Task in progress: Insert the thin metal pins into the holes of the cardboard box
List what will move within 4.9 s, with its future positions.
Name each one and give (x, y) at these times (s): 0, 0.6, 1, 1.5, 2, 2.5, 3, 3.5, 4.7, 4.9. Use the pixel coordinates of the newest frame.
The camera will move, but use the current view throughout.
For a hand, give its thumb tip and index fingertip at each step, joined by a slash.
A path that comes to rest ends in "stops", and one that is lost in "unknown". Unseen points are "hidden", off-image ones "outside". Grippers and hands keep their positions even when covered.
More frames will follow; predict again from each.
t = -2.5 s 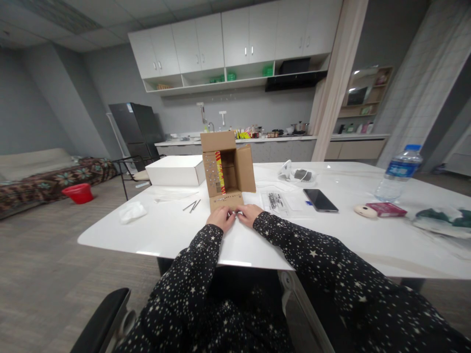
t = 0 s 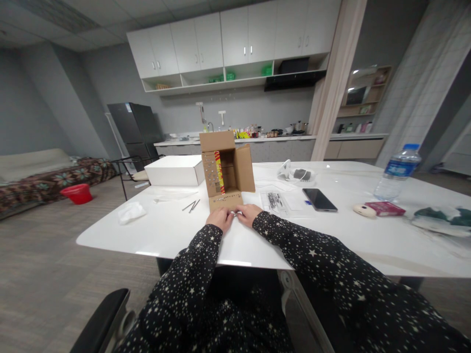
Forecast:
small thin metal pin: (233, 212) (233, 212) (233, 212) (233, 212) (233, 213) (232, 212) (230, 211) (225, 203) (233, 211) (234, 211)
left hand: (232, 214)/(230, 217) (234, 215)/(230, 219) (233, 216)/(230, 219) (233, 216)/(230, 219) (232, 216)/(230, 217) (231, 215)/(230, 217) (229, 211)/(227, 212) (226, 204)/(226, 203) (232, 212)/(234, 212) (232, 212)/(234, 213)

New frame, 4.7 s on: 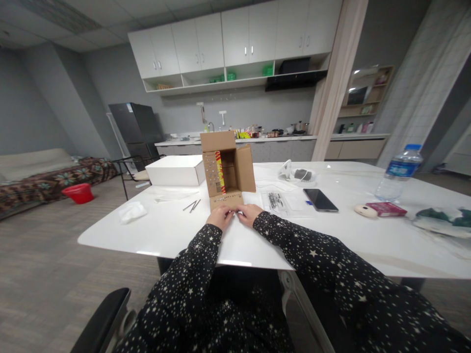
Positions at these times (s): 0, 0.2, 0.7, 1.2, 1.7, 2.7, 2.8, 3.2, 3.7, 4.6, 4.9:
small thin metal pin: (233, 211) (235, 211) (233, 212) (232, 211) (229, 209) (233, 211) (233, 211) (233, 211) (234, 211) (221, 192) (222, 197)
left hand: (233, 212)/(235, 212) (233, 212)/(235, 213) (232, 215)/(230, 216) (231, 212)/(228, 214) (229, 211)/(230, 211) (232, 212)/(233, 212) (232, 212)/(233, 212) (231, 214)/(233, 214) (232, 215)/(233, 216) (223, 194)/(223, 191) (223, 198)/(224, 197)

